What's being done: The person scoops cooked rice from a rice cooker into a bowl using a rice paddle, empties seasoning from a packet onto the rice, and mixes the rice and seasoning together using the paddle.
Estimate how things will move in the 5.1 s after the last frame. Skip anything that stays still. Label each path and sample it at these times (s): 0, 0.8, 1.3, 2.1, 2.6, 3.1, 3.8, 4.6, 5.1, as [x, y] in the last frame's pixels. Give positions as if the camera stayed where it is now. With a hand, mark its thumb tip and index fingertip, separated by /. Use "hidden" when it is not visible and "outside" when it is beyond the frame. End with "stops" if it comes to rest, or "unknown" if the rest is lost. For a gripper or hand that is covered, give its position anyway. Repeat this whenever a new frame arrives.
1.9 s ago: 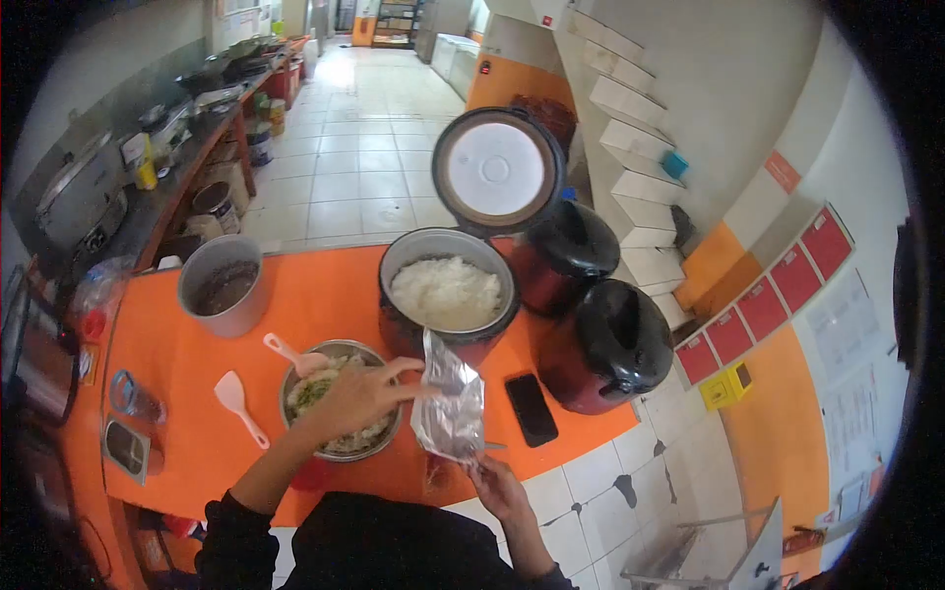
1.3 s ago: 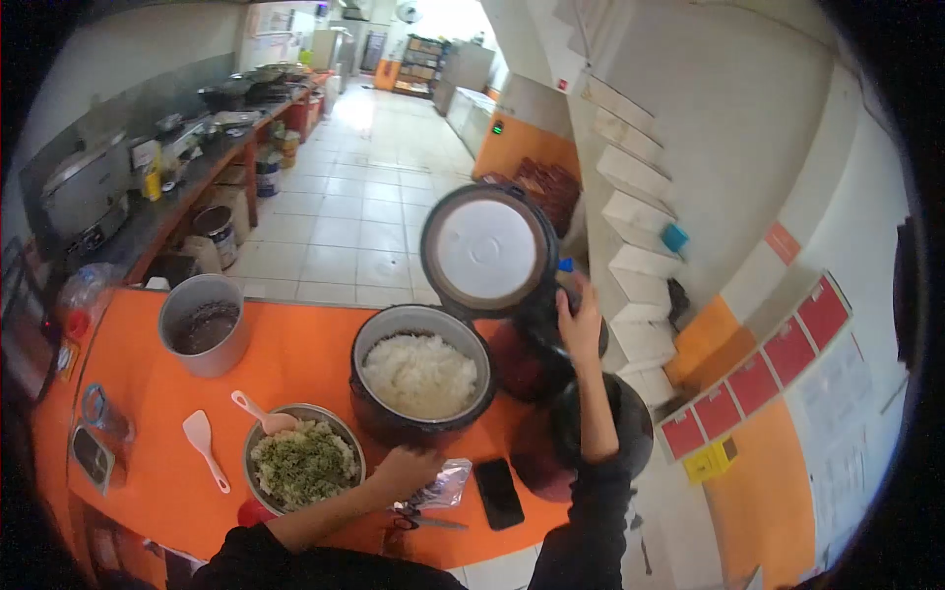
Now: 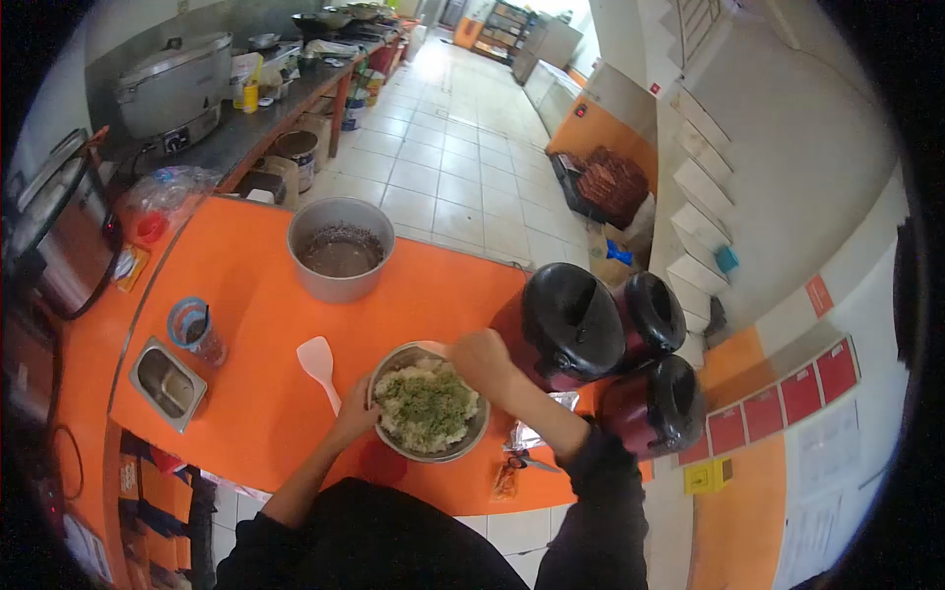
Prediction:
peach-pink rice paddle: [436, 350] [455, 411] [433, 362] [407, 417] [410, 400] [413, 382] [422, 410] [432, 393] [416, 413]
white rice paddle: [320, 369] [320, 369] [320, 369] [320, 369] [320, 369] [320, 369] [246, 366] [237, 365] [237, 365]
small red plastic cup: [384, 462] [384, 462] [384, 462] [384, 462] [384, 462] [384, 462] [384, 462] [319, 426] [286, 379]
steel mixing bowl of rice: [428, 401] [404, 404] [401, 400] [406, 401] [414, 394] [415, 387] stops
left hand: [375, 404]/[375, 374] [356, 364]/[360, 360] [352, 362]/[361, 362] [349, 373]/[359, 369] [366, 352]/[375, 350] [354, 377]/[362, 368] [253, 394]/[254, 366] [302, 427]/[303, 406] [296, 381]/[289, 361]
right hand: [459, 363]/[463, 362] [464, 415]/[479, 421] [438, 366]/[452, 367] [403, 457]/[410, 442] [414, 421]/[415, 409] [426, 383]/[441, 382] [428, 403]/[437, 397] [441, 398]/[443, 396] [412, 404]/[428, 399]

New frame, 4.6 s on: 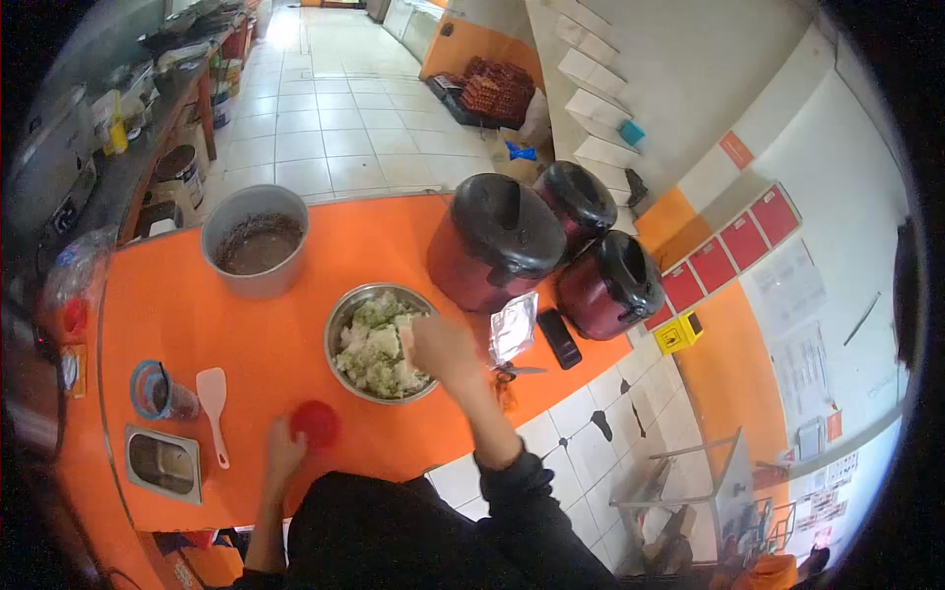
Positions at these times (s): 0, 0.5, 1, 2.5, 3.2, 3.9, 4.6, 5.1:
peach-pink rice paddle: [408, 342] [400, 369] hidden hidden [411, 370] [412, 377] [410, 370] [416, 367]
small red plastic cup: [313, 425] [263, 394] [262, 402] stops
small red plastic cup: [74, 314] [74, 314] [74, 314] [73, 318] [145, 356] [231, 451] [190, 330] [138, 322]
left hand: [300, 434]/[290, 413] [275, 391]/[259, 376] [344, 317]/[337, 300] [62, 342]/[59, 340] [116, 437]/[110, 424] [246, 479]/[243, 476] [205, 346]/[199, 341] [155, 316]/[143, 321]
right hand: [417, 343]/[419, 341] [391, 362]/[403, 350] [414, 360]/[422, 348] [341, 340]/[363, 328] [408, 363]/[417, 346] [424, 378]/[437, 373] [419, 370]/[434, 367] [423, 363]/[438, 359]

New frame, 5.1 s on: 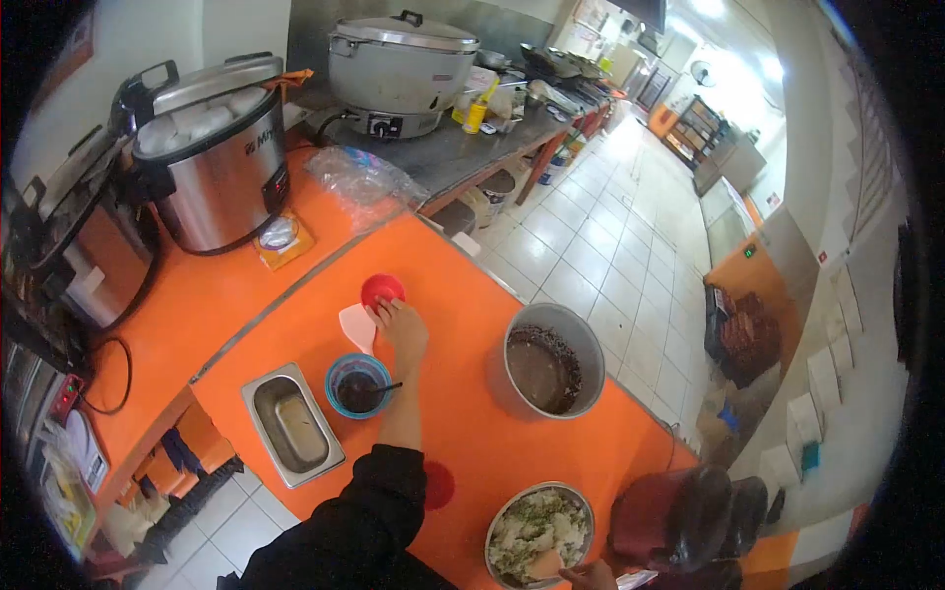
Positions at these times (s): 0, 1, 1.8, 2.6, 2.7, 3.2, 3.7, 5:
peach-pink rice paddle: [551, 565] [553, 570] [571, 575] [602, 552] [563, 545] [610, 537] [611, 549] [533, 566]
steel mixing bowl of rice: [539, 535] [539, 535] [539, 535] [539, 535] [539, 535] [539, 535] [535, 532] [522, 552]
left hand: [405, 314]/[390, 302] [462, 426]/[440, 382] [413, 503]/[422, 470] [431, 503]/[437, 491] [508, 536]/[520, 531] [538, 524]/[544, 518] [544, 490]/[555, 476] [518, 508]/[530, 503]
right hand: [560, 569]/[568, 572] [565, 577]/[573, 582] [580, 582]/[588, 581] [613, 559]/[622, 557] [577, 536]/[586, 531] [615, 538]/[622, 539] [611, 564]/[616, 564] [521, 579]/[525, 579]

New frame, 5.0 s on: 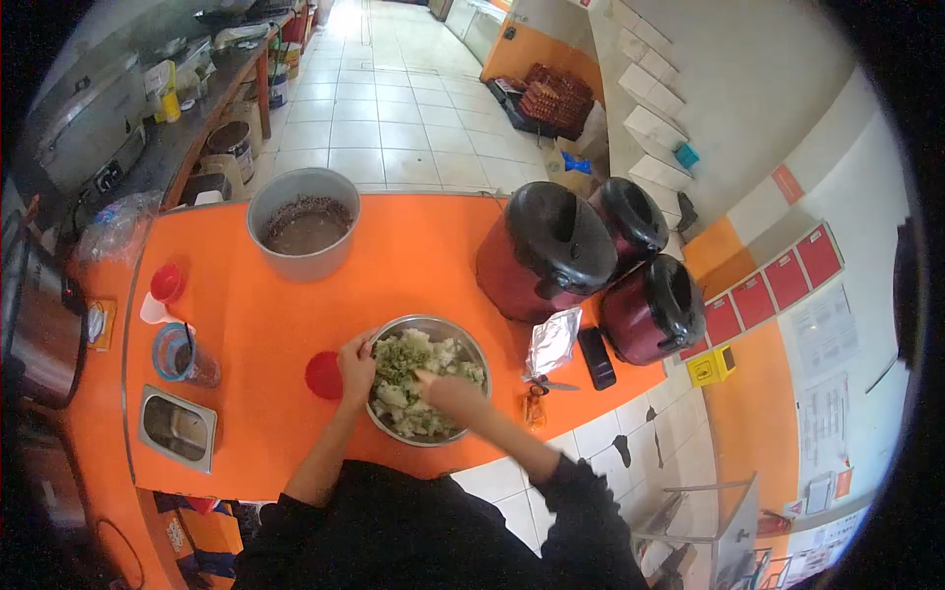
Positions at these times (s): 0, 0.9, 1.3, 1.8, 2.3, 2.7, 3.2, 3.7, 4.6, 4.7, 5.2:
peach-pink rice paddle: [427, 381] [437, 391] [448, 383] [448, 383] [448, 383] [448, 383] [448, 383] [448, 383] [448, 383] [448, 383] [471, 384]
white paper sheet: hidden hidden hidden hidden [442, 431] [442, 431] [438, 428] [503, 553] [305, 475] [307, 464] [305, 444]
left hand: [367, 344]/[375, 332] [379, 337]/[382, 330] [382, 363]/[384, 347] [419, 566]/[412, 555] outside [398, 447]/[398, 432] [398, 426]/[399, 420] [454, 514]/[452, 504] [268, 459]/[252, 442] [271, 443]/[256, 428] [284, 431]/[247, 408]
right hand: [429, 400]/[435, 398] [438, 390]/[447, 373] [544, 385]/[537, 371] [454, 569]/[453, 572] outside [436, 538]/[434, 536] [435, 532]/[436, 529] [499, 543]/[507, 530] [363, 419]/[362, 400] [377, 394]/[372, 374] [493, 373]/[496, 370]

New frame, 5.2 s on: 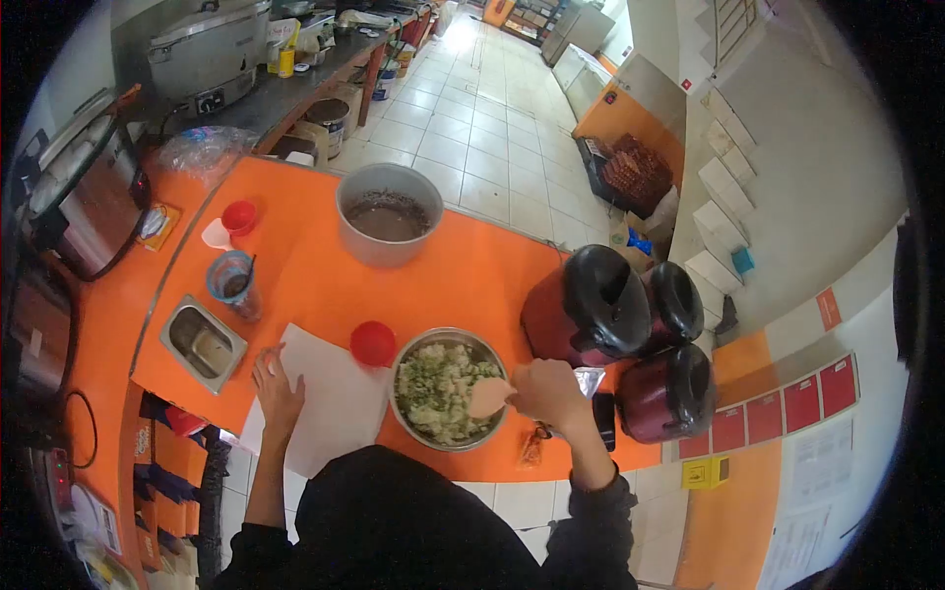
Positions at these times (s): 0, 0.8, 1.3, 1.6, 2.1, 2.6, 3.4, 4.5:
peach-pink rice paddle: [495, 395] [478, 404] [468, 408] [505, 371] [466, 345] [466, 413] [497, 382] [455, 404]
left hand: [304, 384]/[279, 351] [378, 416]/[368, 395] [394, 364]/[396, 350] [401, 369]/[404, 357] [399, 370]/[400, 356] [396, 369]/[394, 356] [399, 384]/[389, 366] [416, 361]/[417, 345]
right hand: [517, 392]/[520, 392] [435, 409]/[445, 394] [481, 407]/[491, 405] [512, 378]/[521, 373] [479, 352]/[485, 348] [476, 449]/[485, 440] [506, 387]/[515, 387] [472, 429]/[477, 428]

